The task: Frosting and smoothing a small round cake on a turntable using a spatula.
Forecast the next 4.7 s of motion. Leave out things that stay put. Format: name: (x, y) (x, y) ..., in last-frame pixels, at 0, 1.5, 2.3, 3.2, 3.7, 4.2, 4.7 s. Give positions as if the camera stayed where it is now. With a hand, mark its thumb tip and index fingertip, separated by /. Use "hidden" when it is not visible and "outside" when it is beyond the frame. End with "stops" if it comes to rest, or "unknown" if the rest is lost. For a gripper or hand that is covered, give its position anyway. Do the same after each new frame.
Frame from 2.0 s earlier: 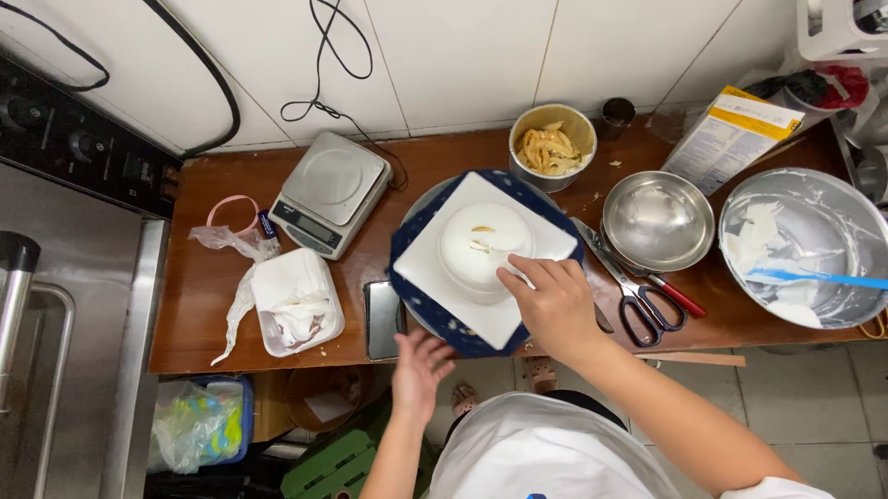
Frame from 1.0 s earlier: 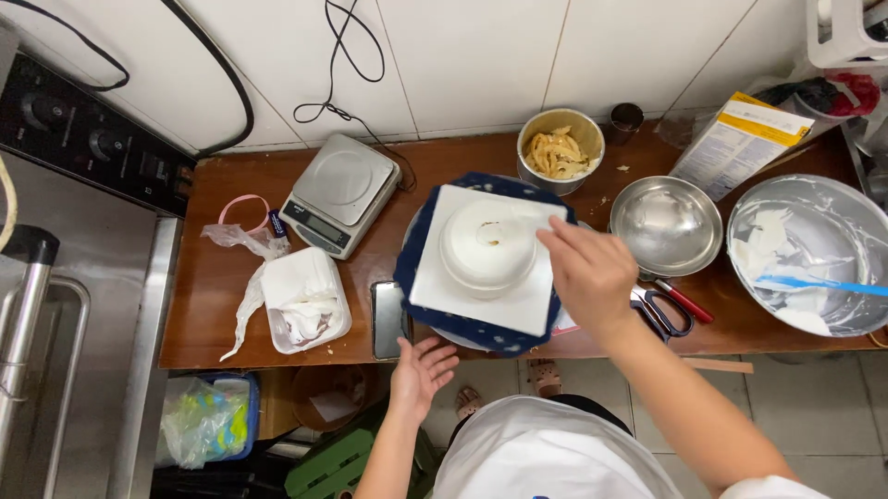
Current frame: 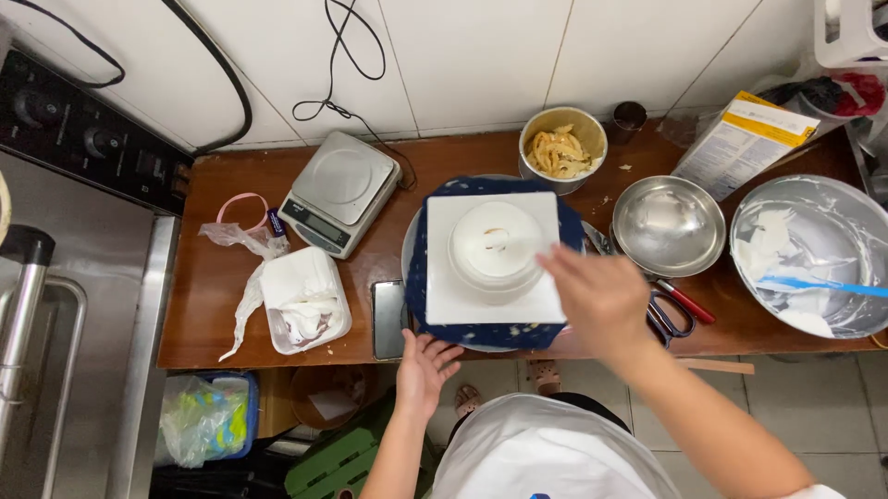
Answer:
turntable with blue cloth, square board and white frosted cake: (494, 259) (490, 260) (494, 256) (490, 257) (481, 256) stops
small clear plastic scraper: (534, 252) (530, 258) (530, 256) (513, 271) (633, 326) (813, 323) (789, 359)
left hand: (402, 330)/(439, 331) (433, 342)/(475, 353) (439, 347)/(490, 367) (420, 341)/(455, 352) (413, 335)/(465, 343) (406, 346)/(453, 347) (401, 343)/(452, 342)
right hand: (561, 264)/(544, 254) (550, 291)/(537, 277) (550, 295)/(534, 278) (529, 310)/(517, 291) (659, 359)/(667, 356) (817, 352)/(829, 328) (815, 377)/(820, 352)

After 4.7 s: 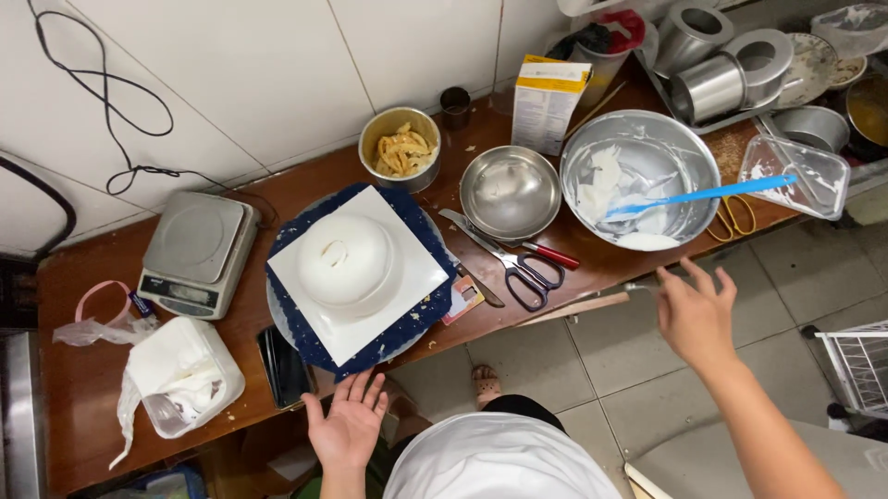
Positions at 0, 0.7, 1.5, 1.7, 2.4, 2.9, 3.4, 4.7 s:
turntable with blue cloth, square board and white frosted cake: (357, 274) (375, 278) stops
small clear plastic scraper: (641, 287) (605, 281) (397, 242) (394, 255) (390, 267) (394, 272) (396, 273) (395, 281)
left hand: (301, 394)/(353, 374) (315, 388)/(362, 379) (317, 363)/(355, 367) (303, 365)/(344, 364) (280, 366)/(317, 353) (282, 364)/(316, 350) (289, 362)/(329, 358) (320, 369)/(381, 379)
right hand: (664, 295)/(660, 273) (624, 299)/(632, 302) (422, 268)/(410, 255) (419, 278)/(407, 267) (411, 293)/(402, 282) (414, 302)/(407, 289) (417, 304)/(411, 292) (415, 313)/(409, 298)

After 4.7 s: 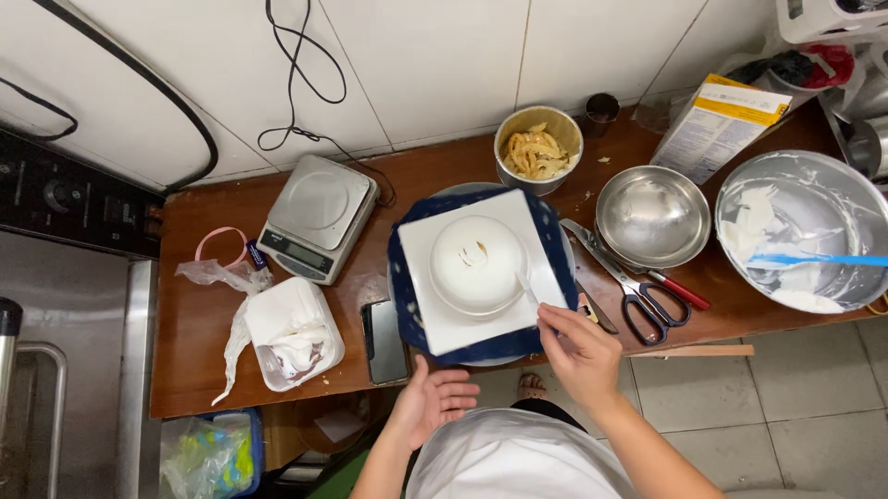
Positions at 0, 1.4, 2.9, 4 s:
small clear plastic scraper: (527, 290) (521, 294) (793, 303) (546, 272)
left hand: (416, 355)/(468, 376) (379, 354)/(433, 354) (402, 353)/(448, 354) (368, 342)/(403, 353)
right hand: (542, 327)/(541, 310) (534, 333)/(536, 315) (775, 328)/(791, 303) (567, 301)/(565, 284)

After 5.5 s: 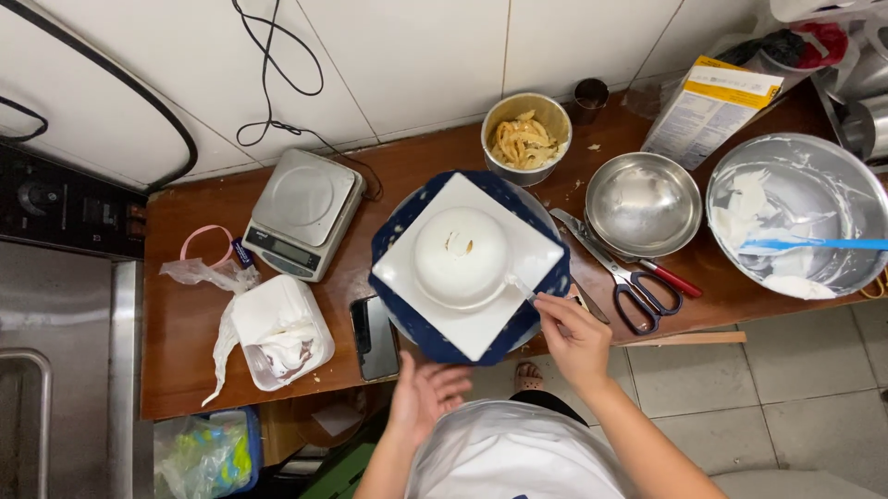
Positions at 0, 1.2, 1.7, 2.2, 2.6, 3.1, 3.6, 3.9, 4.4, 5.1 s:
small clear plastic scraper: (518, 286) (520, 289) (756, 277) (811, 296) (821, 303) (838, 310) (871, 282) (876, 295) (862, 269) (755, 265)
left hand: (397, 353)/(449, 361) (398, 351)/(448, 358) (389, 346)/(440, 342) (391, 348)/(443, 339) (387, 355)/(436, 341) (391, 359)/(438, 343) (387, 361)/(431, 342) (384, 360)/(429, 337) (384, 358)/(428, 341) (380, 348)/(421, 337)
right hand: (542, 316)/(538, 302) (547, 319)/(544, 305) (771, 305)/(782, 306) (796, 324)/(795, 301) (850, 322)/(868, 333) (877, 322)/outside (869, 313)/(869, 305) (884, 332)/(879, 318) (886, 285)/outside (772, 296)/(784, 292)

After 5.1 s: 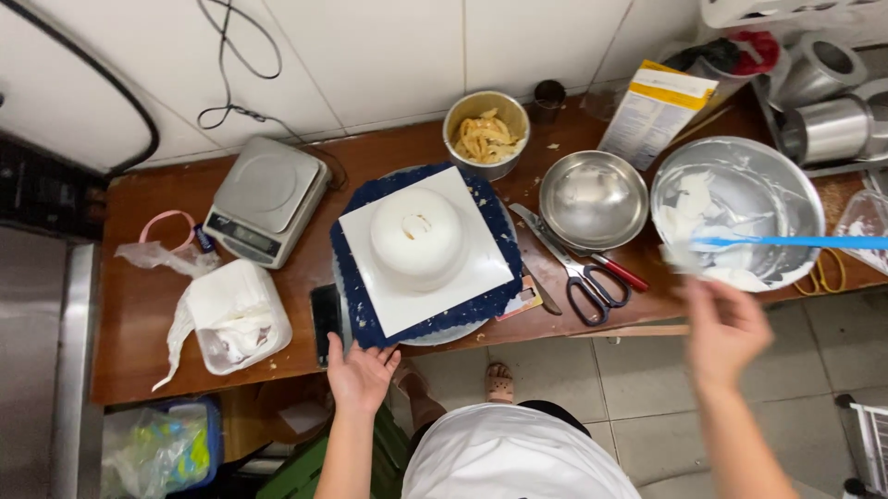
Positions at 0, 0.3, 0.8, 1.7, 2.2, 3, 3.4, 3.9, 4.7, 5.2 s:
small clear plastic scraper: (681, 258) (526, 252) (486, 227) (480, 261) (486, 261) (483, 263) (481, 266) (489, 268) (482, 263) (481, 263)
left hand: (329, 333)/(372, 324) (313, 315)/(349, 318) (301, 302)/(337, 308) (373, 347)/(438, 346) (367, 342)/(422, 343) (371, 341)/(433, 350) (372, 340)/(437, 351) (346, 330)/(384, 331) (362, 337)/(410, 341) (370, 332)/(418, 342)
right hand: (696, 287)/(706, 283) (541, 262)/(545, 255) (503, 237)/(501, 231) (496, 282)/(496, 271) (500, 286)/(500, 276) (493, 288)/(495, 276) (491, 292)/(493, 278) (495, 294)/(498, 282) (491, 287)/(488, 275) (494, 289)/(491, 271)

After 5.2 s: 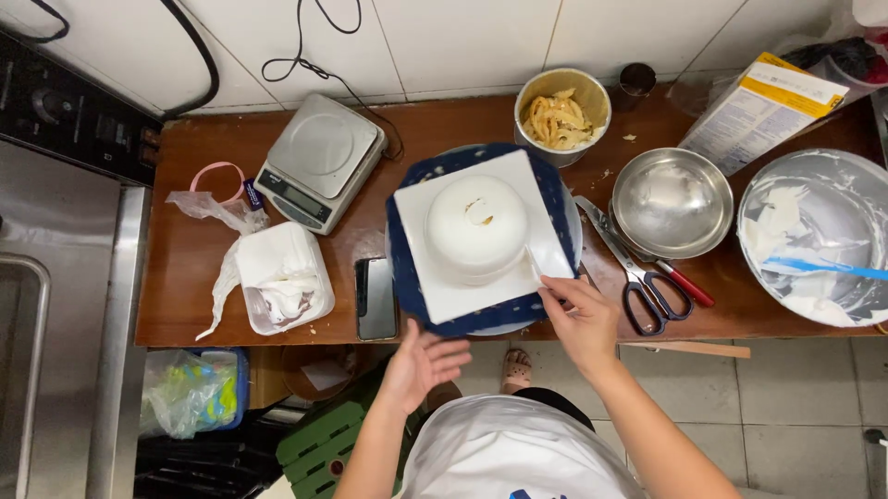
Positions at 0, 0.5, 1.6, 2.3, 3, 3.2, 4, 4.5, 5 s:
turntable with blue cloth, square board and white frosted cake: (481, 237) (482, 240) (480, 233) (476, 239) (478, 238) (474, 236) (462, 233) (462, 233) (470, 239)
small clear plastic scraper: (534, 266) (537, 270) (529, 264) (525, 268) (549, 292) (621, 300) (831, 309) (808, 354) (842, 342)
left hand: (405, 320)/(451, 334) (376, 315)/(406, 315) (415, 323)/(462, 341) (402, 319)/(441, 323) (389, 313)/(431, 314) (395, 310)/(447, 320) (398, 319)/(459, 323) (393, 320)/(450, 321) (410, 322)/(451, 319)
right hand: (544, 295)/(545, 276) (551, 294)/(546, 285) (545, 293)/(536, 287) (543, 294)/(532, 289) (570, 314)/(567, 304) (644, 324)/(653, 313) (825, 336)/(823, 331) (840, 377)/(835, 371) (857, 354)/(876, 349)

